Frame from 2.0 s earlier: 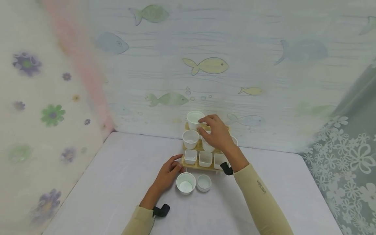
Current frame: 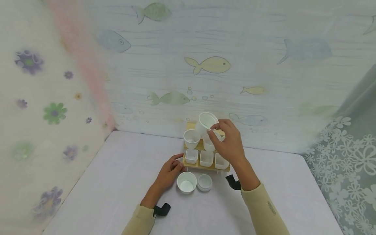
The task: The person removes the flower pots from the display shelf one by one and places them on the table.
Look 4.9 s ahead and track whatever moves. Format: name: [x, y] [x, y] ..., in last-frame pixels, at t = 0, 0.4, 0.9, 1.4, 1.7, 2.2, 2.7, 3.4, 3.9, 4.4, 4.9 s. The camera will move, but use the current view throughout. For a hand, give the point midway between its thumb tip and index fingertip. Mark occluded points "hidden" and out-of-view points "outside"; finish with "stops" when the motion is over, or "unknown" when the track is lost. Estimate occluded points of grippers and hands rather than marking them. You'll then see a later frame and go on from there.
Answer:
round white flower pot: [206, 122] [208, 128] [208, 135] [208, 140] [209, 145] [211, 151] [210, 154] [209, 161] [206, 166] [204, 169] [204, 169]
right hand: [208, 131] [209, 137] [210, 144] [211, 150] [212, 154] [214, 160] [212, 163] [213, 172] [210, 177] stops

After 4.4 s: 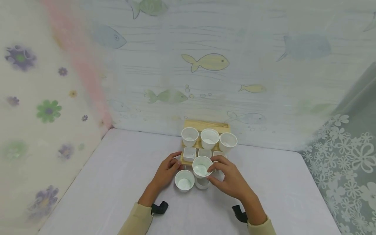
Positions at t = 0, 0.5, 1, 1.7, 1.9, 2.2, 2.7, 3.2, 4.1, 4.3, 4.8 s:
round white flower pot: [202, 167] [202, 168] [202, 170] [207, 173] [210, 173] [214, 172] [218, 174] [222, 176] [221, 178] stops
right hand: [206, 176] [206, 177] [207, 178] [212, 181] [216, 182] [216, 178] [221, 181] [225, 183] [223, 185] [223, 185] [220, 185]

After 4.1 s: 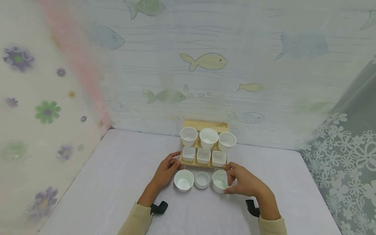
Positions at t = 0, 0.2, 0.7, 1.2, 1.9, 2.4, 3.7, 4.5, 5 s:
left hand: [179, 157] [179, 157] [180, 156] [179, 157] [179, 157] [179, 157] [179, 163] [182, 175] [182, 175]
right hand: [226, 189] [226, 190] [223, 191] [224, 187] [223, 177] [221, 175] [225, 164] [233, 167] [234, 163]

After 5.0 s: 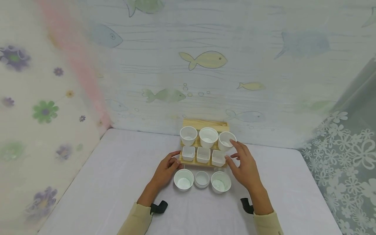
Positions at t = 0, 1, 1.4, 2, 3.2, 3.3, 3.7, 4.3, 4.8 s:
round white flower pot: [227, 141] [229, 145] [229, 145] [229, 149] [229, 159] [229, 159] [230, 162] [230, 163] [235, 164]
right hand: [226, 148] [229, 150] [229, 151] [230, 158] [232, 171] [232, 171] [232, 173] [231, 173] [236, 173]

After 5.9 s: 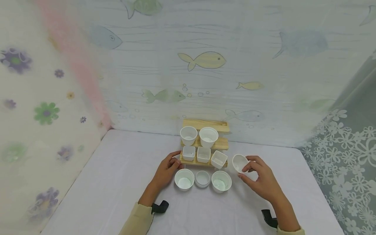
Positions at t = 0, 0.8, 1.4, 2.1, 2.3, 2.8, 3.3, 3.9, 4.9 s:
round white flower pot: [239, 164] [238, 168] [245, 181] [247, 187] stops
right hand: [239, 174] [240, 178] [245, 187] [248, 193] [247, 192] [243, 179] [239, 174] [234, 174] [227, 175]

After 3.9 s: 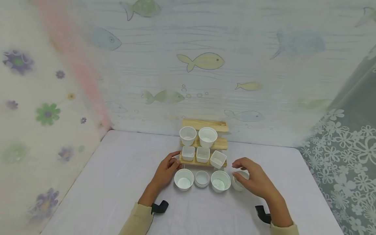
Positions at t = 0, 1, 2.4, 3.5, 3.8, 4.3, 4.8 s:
square white flower pot: [218, 159] [218, 159] [217, 159] [218, 160] [215, 154] [213, 152] [212, 155]
left hand: [179, 156] [179, 156] [179, 156] [179, 156] [179, 148] [178, 143] [179, 143]
right hand: [231, 170] [224, 171] [220, 171] [218, 169] [214, 162] [212, 158] [213, 159]

